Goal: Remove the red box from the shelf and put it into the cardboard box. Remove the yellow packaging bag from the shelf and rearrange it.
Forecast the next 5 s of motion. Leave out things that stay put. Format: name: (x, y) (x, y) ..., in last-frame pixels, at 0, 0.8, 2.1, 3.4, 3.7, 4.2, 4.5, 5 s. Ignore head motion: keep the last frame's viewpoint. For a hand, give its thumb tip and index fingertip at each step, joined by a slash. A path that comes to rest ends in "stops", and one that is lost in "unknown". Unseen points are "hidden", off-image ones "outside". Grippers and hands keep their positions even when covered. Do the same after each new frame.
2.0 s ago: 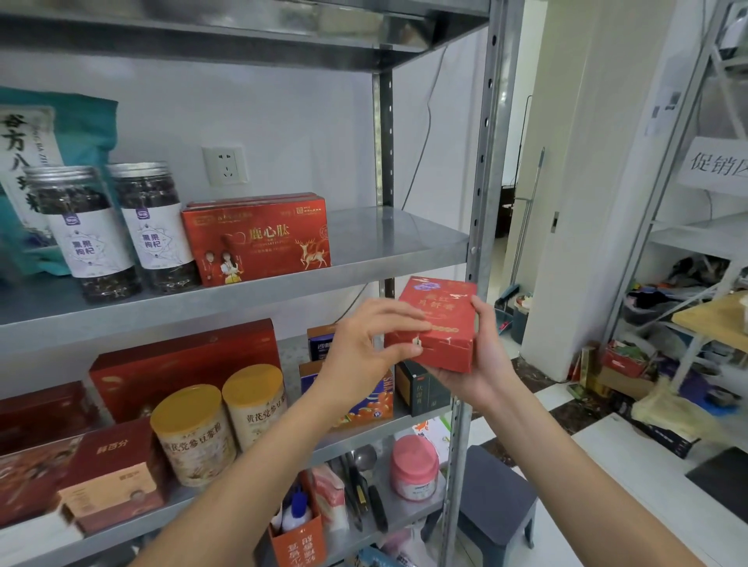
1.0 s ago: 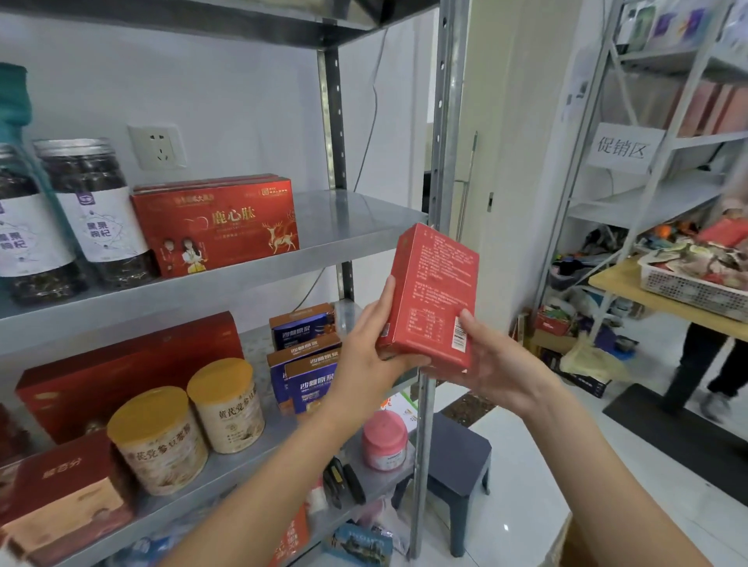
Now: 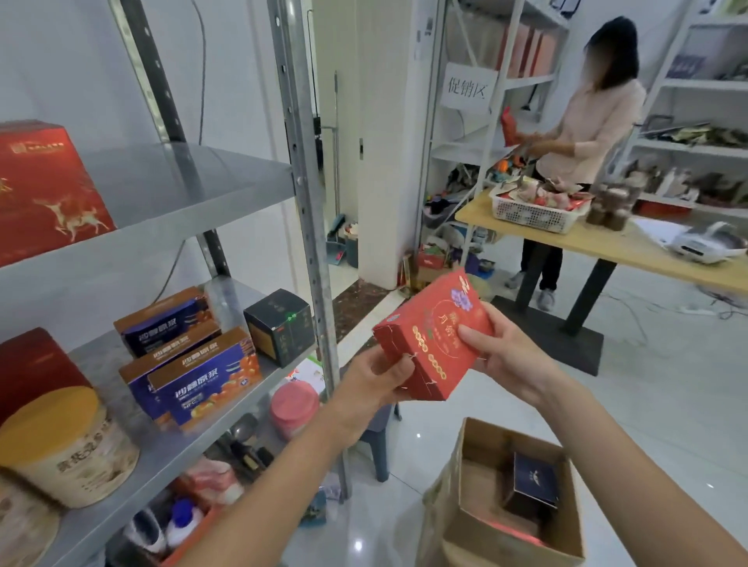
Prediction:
small red box: (436, 334) (524, 425) (523, 512) hidden hidden hidden hidden hidden
left hand: (422, 363)/(420, 339) (486, 437)/(504, 386) (479, 452)/(460, 418) unknown
right hand: (451, 327)/(453, 303) (543, 428)/(541, 419) (544, 526)/(533, 482) unknown

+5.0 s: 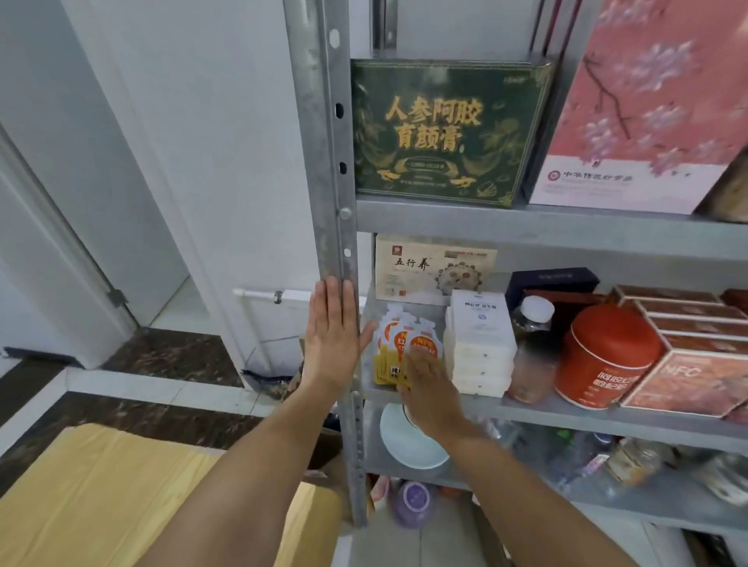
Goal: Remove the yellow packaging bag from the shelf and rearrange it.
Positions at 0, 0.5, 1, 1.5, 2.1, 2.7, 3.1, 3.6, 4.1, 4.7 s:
yellow and white juice pouch: (422, 348) (423, 353) (422, 355) (422, 354) (411, 352) (442, 369) (426, 362) (407, 351) (395, 334) (394, 333)
left hand: (369, 313)/(331, 275) (367, 313)/(336, 277) (365, 314)/(333, 278) (373, 323)/(336, 286) (392, 375)/(395, 353) (440, 332)/(424, 334) (417, 346)/(427, 338) (408, 341)/(417, 337) (394, 333)/(402, 346) (415, 355)/(380, 343)
right hand: (406, 378)/(407, 343) (420, 347)/(436, 334) (424, 344)/(431, 334) (407, 360)/(440, 345) (406, 363)/(422, 342) (455, 390)/(448, 395) (425, 392)/(447, 363) (410, 389)/(417, 360) (438, 383)/(439, 387) (445, 385)/(448, 388)

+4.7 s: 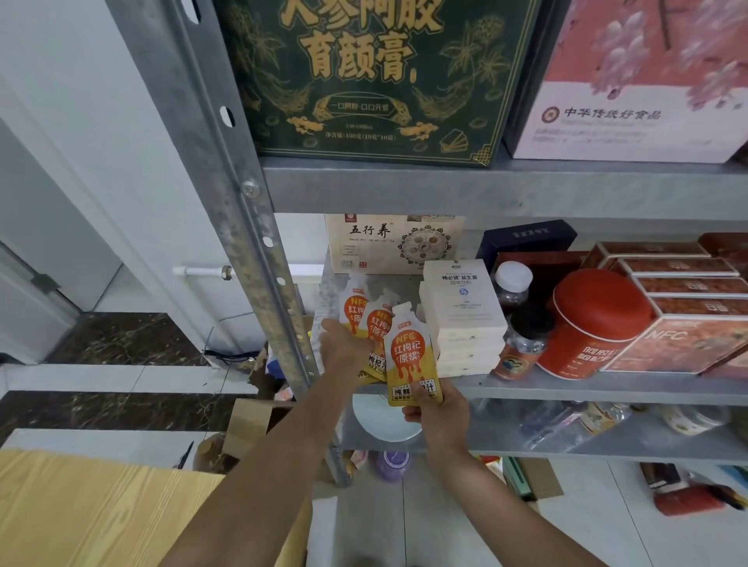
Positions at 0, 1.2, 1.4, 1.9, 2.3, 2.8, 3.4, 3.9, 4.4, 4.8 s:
yellow and white juice pouch: (355, 313) (340, 303) (345, 305) (372, 327) (346, 335) (341, 334) hidden hidden hidden hidden
yellow and white juice pouch: (410, 355) (372, 342) (378, 343) (404, 353) (398, 350) (379, 332) (378, 355) (371, 354) (355, 336) (339, 323)
left hand: (380, 338)/(340, 327) (356, 332)/(332, 321) (368, 343)/(344, 327) (362, 338)/(381, 357) (370, 344)/(352, 324) (375, 367)/(369, 335) (373, 319)/(368, 308) (367, 334)/(367, 320) (347, 331)/(344, 309) (365, 346)/(348, 309)
right hand: (415, 373)/(418, 377) (393, 368)/(373, 368) (392, 340)/(369, 354) (391, 357)/(397, 345) (391, 348)/(404, 340) (389, 344)/(409, 303) (379, 379)/(376, 356) (376, 376)/(396, 353) (393, 395)/(387, 370) (378, 349)/(397, 324)

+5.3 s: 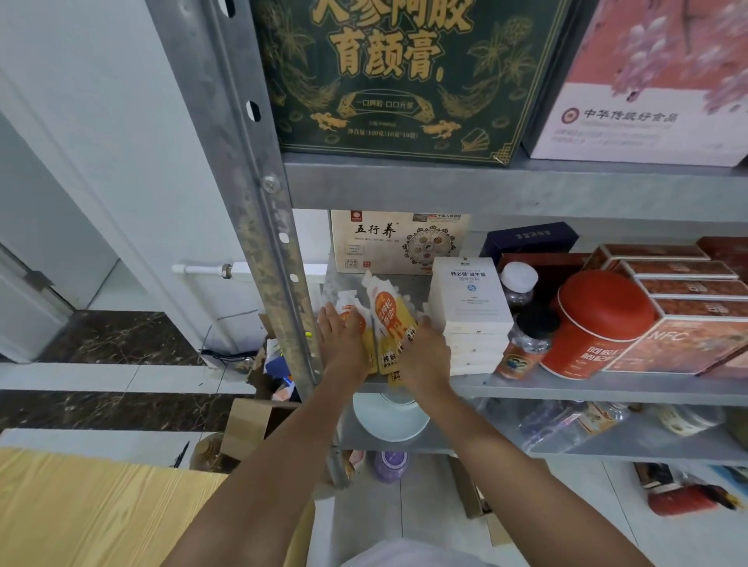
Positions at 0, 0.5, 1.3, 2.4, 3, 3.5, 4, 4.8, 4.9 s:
yellow and white juice pouch: (392, 324) (411, 336) (392, 349) (354, 336) (350, 331) (362, 344) stops
yellow and white juice pouch: hidden hidden hidden (393, 333) (391, 333) (400, 333) (408, 342) (387, 340) (392, 343)
left hand: (360, 338)/(351, 305) (399, 313)/(400, 308) (371, 338)/(373, 315) (360, 336)/(330, 303) (369, 348)/(345, 306) (360, 315)/(352, 295) (404, 320)/(402, 313) (370, 345)/(378, 320) (376, 348)/(384, 326)
right hand: (408, 333)/(415, 323) (400, 370)/(396, 357) (382, 399)/(404, 335) (401, 369)/(402, 333) (387, 350)/(416, 320) (429, 351)/(419, 341) (398, 385)/(394, 367) (391, 377)/(410, 342) (396, 378)/(404, 362)

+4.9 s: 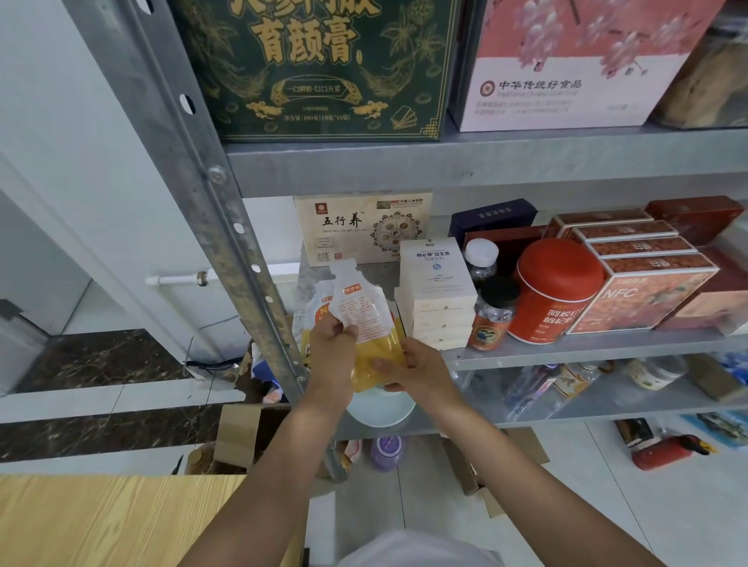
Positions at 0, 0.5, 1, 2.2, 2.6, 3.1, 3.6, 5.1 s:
yellow and white juice pouch: (363, 325) (349, 325) (338, 316) (318, 318) (318, 318) (318, 318) hidden hidden
yellow and white juice pouch: hidden (378, 320) (378, 320) (401, 318) (389, 321) (378, 317) (366, 314) (334, 316)
left hand: (349, 333)/(356, 312) (356, 324)/(362, 320) (338, 326)/(317, 285) (350, 289)/(341, 277) (373, 304)/(371, 286) (368, 294)/(379, 294) (362, 298)/(358, 296) (323, 315)/(316, 321)
right hand: (369, 359)/(378, 343) (360, 383)/(357, 338) (388, 379)/(377, 337) (416, 338)/(414, 325) (391, 345)/(389, 327) (391, 343)/(385, 306) (377, 343)/(380, 341) (360, 309)/(345, 325)

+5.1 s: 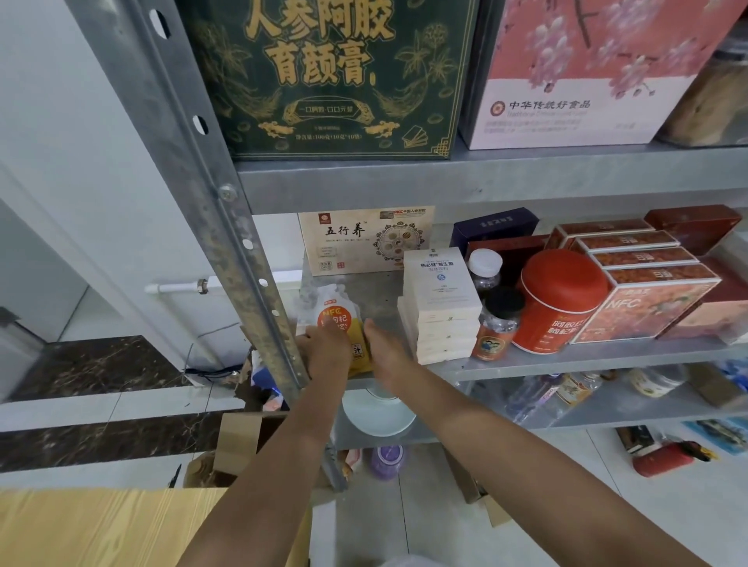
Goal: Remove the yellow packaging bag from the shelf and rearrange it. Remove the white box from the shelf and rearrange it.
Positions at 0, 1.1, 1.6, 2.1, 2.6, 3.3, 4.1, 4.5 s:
yellow and white juice pouch: (338, 327) (328, 321) (323, 322) stops
small white box: (442, 281) (442, 281) (442, 281) (434, 291) (407, 308) (383, 327) (387, 334) (374, 322)
left hand: (327, 325)/(319, 331) (348, 345)/(330, 308) (331, 343)/(324, 309) (352, 325)/(347, 290) (388, 302)/(393, 291) (347, 316)/(356, 296) (372, 331)/(375, 305) (358, 355)/(346, 319)
right hand: (363, 320)/(348, 335) (364, 309)/(336, 328) (379, 302)/(373, 289) (461, 342)/(447, 304) (431, 339)/(445, 301) (408, 355)/(404, 333) (393, 390)/(408, 336) (404, 367)/(424, 317)

